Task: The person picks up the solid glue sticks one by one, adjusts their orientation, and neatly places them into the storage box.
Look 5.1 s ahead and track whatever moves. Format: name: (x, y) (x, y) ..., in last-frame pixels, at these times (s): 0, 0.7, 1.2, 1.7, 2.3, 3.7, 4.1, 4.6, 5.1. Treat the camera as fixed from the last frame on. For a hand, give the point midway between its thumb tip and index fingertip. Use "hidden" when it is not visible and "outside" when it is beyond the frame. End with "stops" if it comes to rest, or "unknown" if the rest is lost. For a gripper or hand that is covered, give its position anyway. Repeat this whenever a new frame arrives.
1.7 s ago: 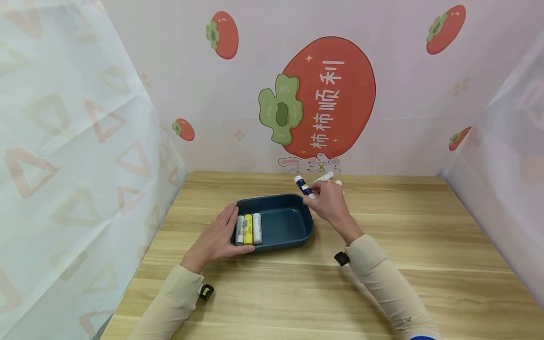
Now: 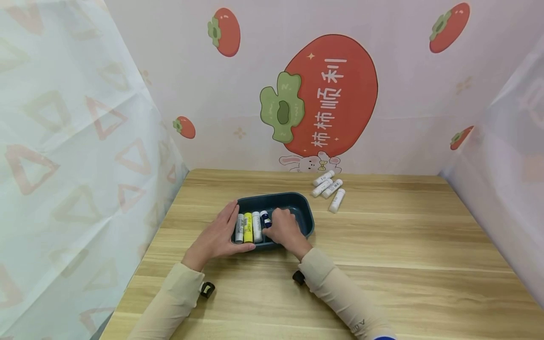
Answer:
right hand: (263, 232) (259, 232) (260, 235) (264, 230) (293, 203) (331, 211) (330, 210) (333, 209) (338, 211)

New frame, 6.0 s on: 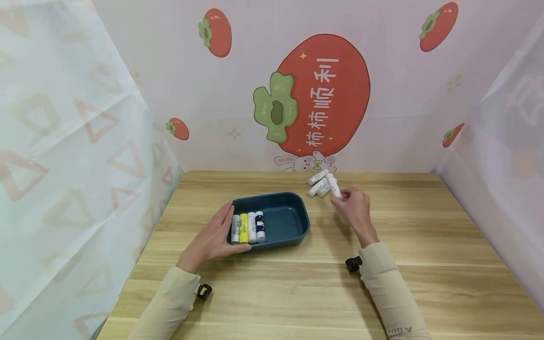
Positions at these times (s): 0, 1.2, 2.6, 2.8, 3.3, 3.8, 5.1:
white glue stick: (334, 186) (290, 191) (270, 222) stops
right hand: (334, 196) (291, 202) (268, 235) (266, 237) (265, 239) (264, 237) (313, 198)

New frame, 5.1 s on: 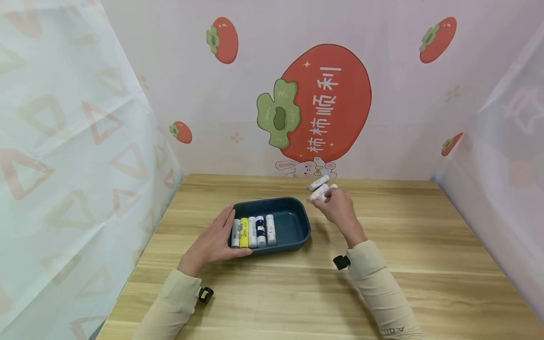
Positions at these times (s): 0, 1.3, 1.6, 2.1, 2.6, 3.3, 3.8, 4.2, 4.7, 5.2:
white glue stick: (330, 191) (327, 191) (328, 191) (332, 191) (336, 193) (341, 191) (336, 184) (330, 184) (318, 187) (297, 207)
white glue stick: (319, 193) (319, 193) (319, 193) (319, 193) (319, 193) (319, 193) (319, 193) (322, 196) (321, 201) (330, 199)
right hand: (314, 202) (321, 197) (321, 198) (328, 204) (336, 207) (342, 198) (337, 193) (332, 192) (320, 198) (299, 215)

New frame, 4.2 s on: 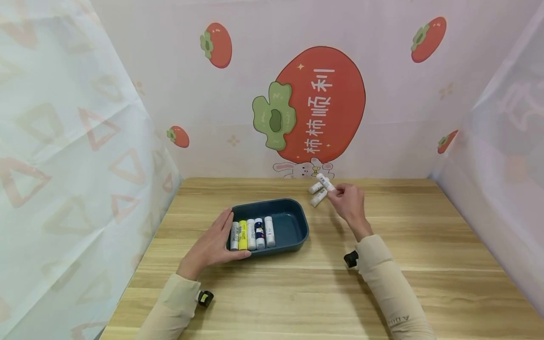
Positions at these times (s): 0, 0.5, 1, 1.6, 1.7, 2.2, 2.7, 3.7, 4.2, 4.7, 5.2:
white glue stick: (326, 184) (315, 188) (295, 208) (283, 223) (282, 224) (277, 226) (275, 228) (280, 229) stops
right hand: (329, 193) (318, 198) (297, 216) (282, 231) (281, 232) (276, 238) (273, 239) (290, 212) (317, 203) stops

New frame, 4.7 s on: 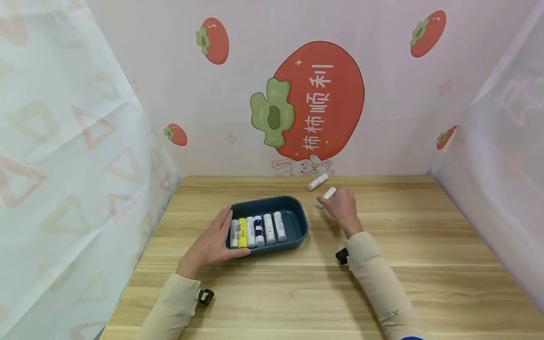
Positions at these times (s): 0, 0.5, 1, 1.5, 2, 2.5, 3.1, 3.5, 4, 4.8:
white glue stick: (327, 195) (327, 195) (325, 194) (326, 195) (326, 189) (321, 179) (307, 175) (299, 184) (291, 204) (288, 219)
right hand: (321, 202) (317, 202) (321, 204) (324, 205) (325, 195) (321, 187) (307, 185) (299, 194) (291, 213) (287, 229)

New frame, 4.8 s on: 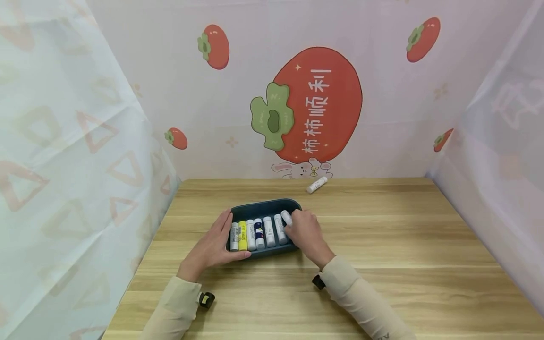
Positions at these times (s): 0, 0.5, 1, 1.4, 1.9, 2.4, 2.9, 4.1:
right hand: (287, 230) (281, 236) (279, 238) (279, 238) (279, 233) (289, 203) (309, 199) (309, 190)

